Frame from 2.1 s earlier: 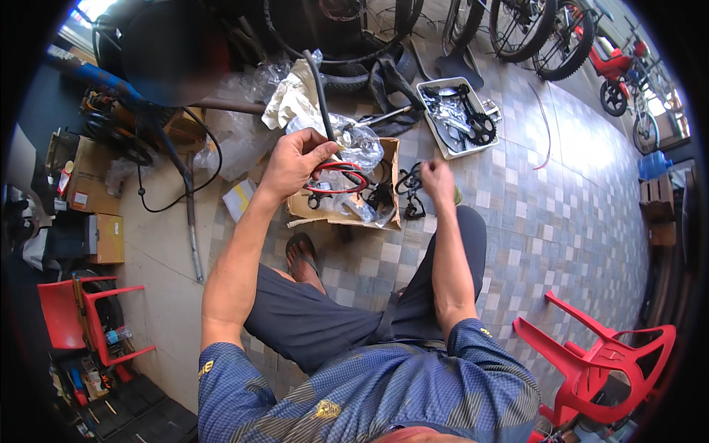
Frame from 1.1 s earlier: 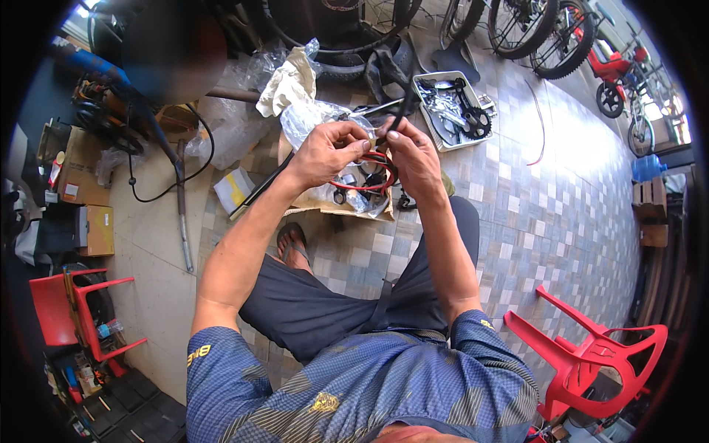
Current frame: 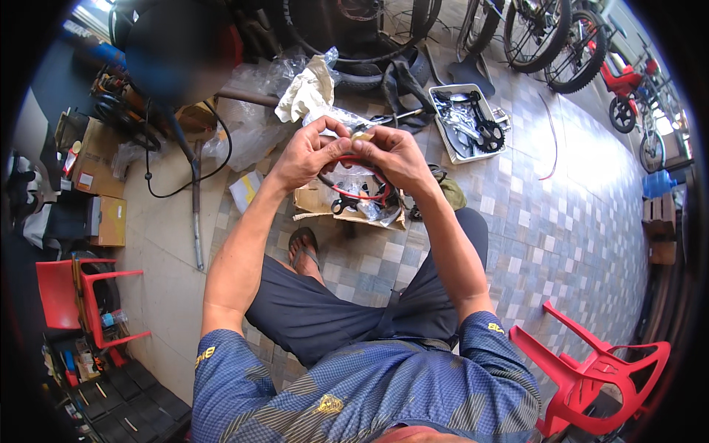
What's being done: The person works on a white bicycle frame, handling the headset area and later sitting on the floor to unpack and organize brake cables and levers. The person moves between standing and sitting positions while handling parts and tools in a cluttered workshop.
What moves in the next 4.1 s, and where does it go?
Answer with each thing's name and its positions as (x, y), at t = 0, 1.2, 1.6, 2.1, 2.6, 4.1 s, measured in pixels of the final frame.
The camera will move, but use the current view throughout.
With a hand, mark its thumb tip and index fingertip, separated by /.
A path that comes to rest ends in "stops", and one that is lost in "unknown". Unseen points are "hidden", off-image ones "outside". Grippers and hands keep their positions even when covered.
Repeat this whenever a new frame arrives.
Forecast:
red brake cable with black sleeve and lever: (356, 178) (339, 119) (335, 120) (332, 127) (293, 115) (332, 128)
left hand: (347, 145)/(345, 141) (289, 95)/(301, 105) (294, 101)/(305, 109) (297, 106)/(301, 105) (254, 93)/(261, 96) (288, 96)/(300, 106)
right hand: (357, 142)/(355, 147) (403, 135)/(398, 132) (386, 129)/(388, 134) (400, 144)/(405, 158) (420, 163)/(422, 179) (390, 119)/(365, 122)

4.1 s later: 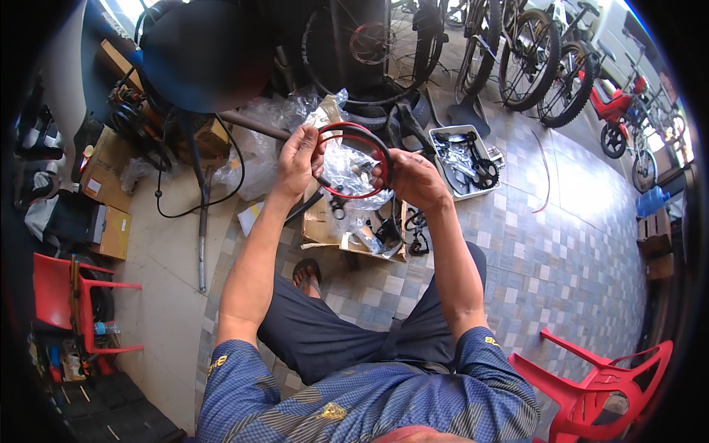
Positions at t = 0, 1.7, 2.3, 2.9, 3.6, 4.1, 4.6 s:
red brake cable with black sleeve and lever: (350, 161) (357, 194) (371, 196) (356, 137) (368, 151) (336, 152) (358, 152)
left hand: (314, 129)/(322, 140) (348, 154)/(346, 175) (369, 157)/(369, 168) (294, 115)/(306, 127) (278, 120)/(292, 127) (261, 114)/(270, 118) (249, 107)/(259, 121)
right hand: (400, 156)/(378, 157) (415, 145)/(411, 145) (379, 176)/(382, 177) (398, 176)/(391, 171) (457, 164)/(439, 180) (476, 208)/(474, 218) (547, 231)/(544, 233)

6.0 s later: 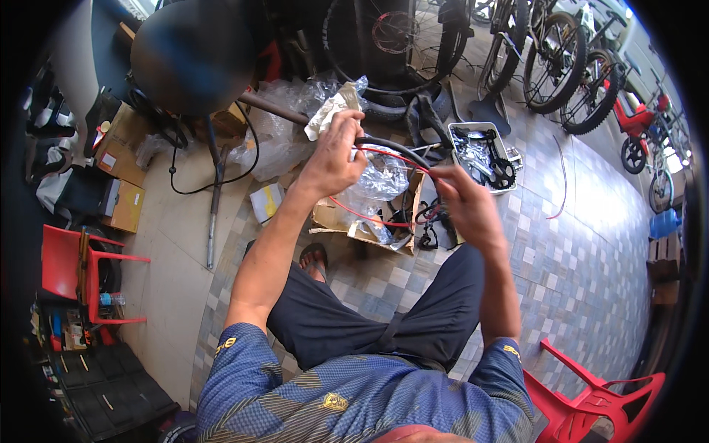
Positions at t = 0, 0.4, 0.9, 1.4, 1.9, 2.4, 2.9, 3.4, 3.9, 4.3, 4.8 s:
red brake cable with black sleeve and lever: (382, 166) (387, 156) (379, 142) (368, 212) (362, 235) (378, 170) (427, 81) (420, 107) (456, 99) (448, 121) (437, 124)
left hand: (356, 145)/(357, 134) (359, 156)/(363, 153) (350, 140)/(355, 129) (295, 112)/(292, 113) (244, 116)/(247, 115) (237, 125)/(239, 127) (231, 117)/(253, 133) (368, 197)/(371, 162) (379, 186)/(373, 193) (364, 182)/(351, 179) (351, 178)/(351, 168)
right hand: (446, 185)/(446, 176) (399, 153)/(404, 146) (421, 130)/(426, 125) (436, 144)/(438, 131) (467, 161)/(460, 162) (477, 170)/(477, 161) (460, 130)/(450, 134) (482, 66)/(460, 65) (525, 104)/(516, 99) (508, 135)/(498, 133) (500, 141)/(489, 144)

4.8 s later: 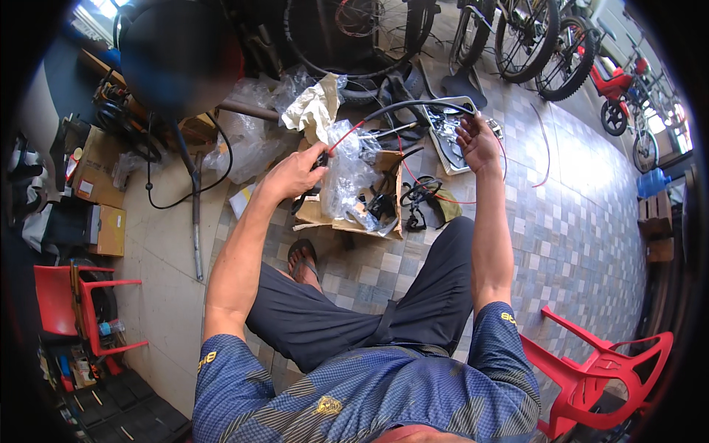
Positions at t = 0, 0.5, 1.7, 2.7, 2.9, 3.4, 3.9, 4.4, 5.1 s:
red brake cable with black sleeve and lever: (410, 103) (389, 121) (421, 85) (393, 174) (398, 166) (414, 162) (390, 147) (336, 144) (352, 137)
thin steel inner wire: hidden hidden hidden hidden hidden hidden hidden (451, 191) (477, 198)
left hand: (326, 170)/(326, 159) (333, 165)/(326, 161) (249, 151)/(251, 159) (395, 197)/(387, 171) (371, 177)/(347, 170) (329, 140)/(305, 145) (343, 146)/(330, 106) (408, 192)/(404, 176) (422, 187)/(428, 163)
right hand: (477, 113)/(466, 118) (411, 129)/(419, 123) (578, 174)/(582, 185) (418, 186)/(428, 181) (463, 185)/(473, 186) (497, 203)/(505, 204) (492, 200)/(489, 201) (470, 196)/(469, 193) (498, 196)/(494, 196)

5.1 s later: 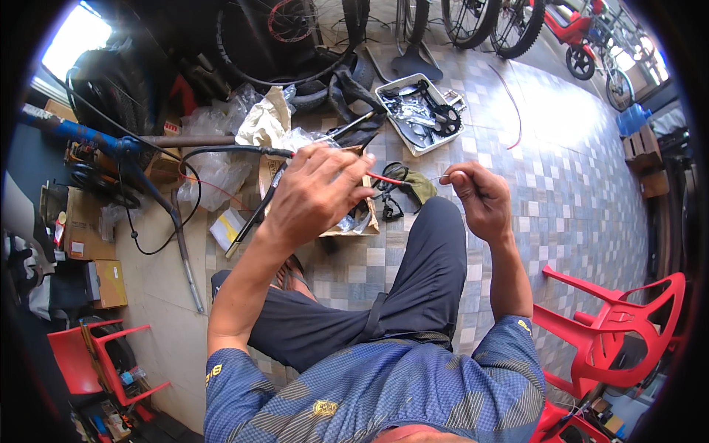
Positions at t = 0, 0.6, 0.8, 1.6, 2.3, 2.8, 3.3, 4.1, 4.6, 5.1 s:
red brake cable with black sleeve and lever: (282, 153) (273, 181) (276, 192) (288, 216) (265, 204) (260, 188) (247, 187) (212, 176) (186, 156) (197, 180)
thin steel inner wire: (427, 183) hidden hidden hidden (389, 164) (394, 180) (445, 147) (374, 152) (406, 148) (442, 161)
left hand: (365, 185)/(365, 159) (368, 188)/(364, 182) (364, 186)/(364, 188) (354, 172)/(365, 180) (340, 182)/(349, 186) (348, 189)/(345, 183) (332, 178)/(328, 173) (281, 145)/(278, 141) (209, 129)/(210, 130) (246, 136)/(246, 133)
right hand: (451, 175)/(448, 175) (395, 186)/(405, 172) (393, 186)/(402, 172) (372, 159)/(383, 150) (405, 172)/(406, 162) (399, 183)/(397, 171) (492, 119)/(481, 135) (427, 172)/(426, 177) (513, 189)/(509, 195) (524, 194)/(528, 182)

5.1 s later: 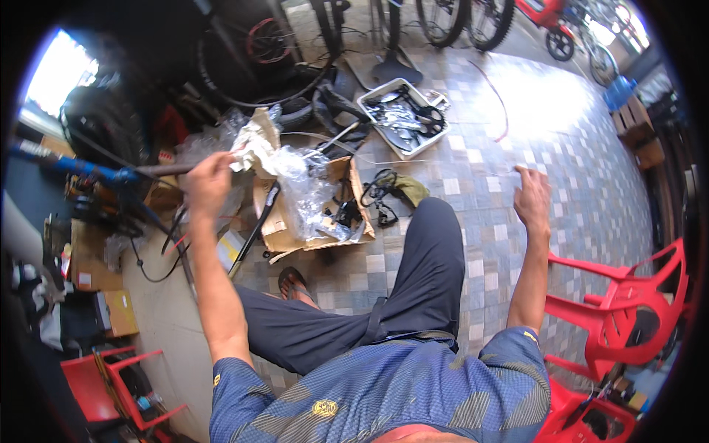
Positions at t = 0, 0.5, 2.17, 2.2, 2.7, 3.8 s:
red brake cable with black sleeve and lever: (191, 205) (252, 196) (268, 178) (270, 179) (296, 179) (327, 130)
left hand: (232, 158)/(232, 156) (332, 191)/(319, 172) (242, 192)/(224, 163) (247, 195)/(231, 165) (257, 183)/(245, 186) (259, 195)/(234, 152)
right hand: (512, 183)/(514, 171) (381, 178)/(373, 168) (280, 183)/(291, 171) (283, 183)/(293, 172) (337, 190)/(347, 166) (423, 153)/(446, 155)

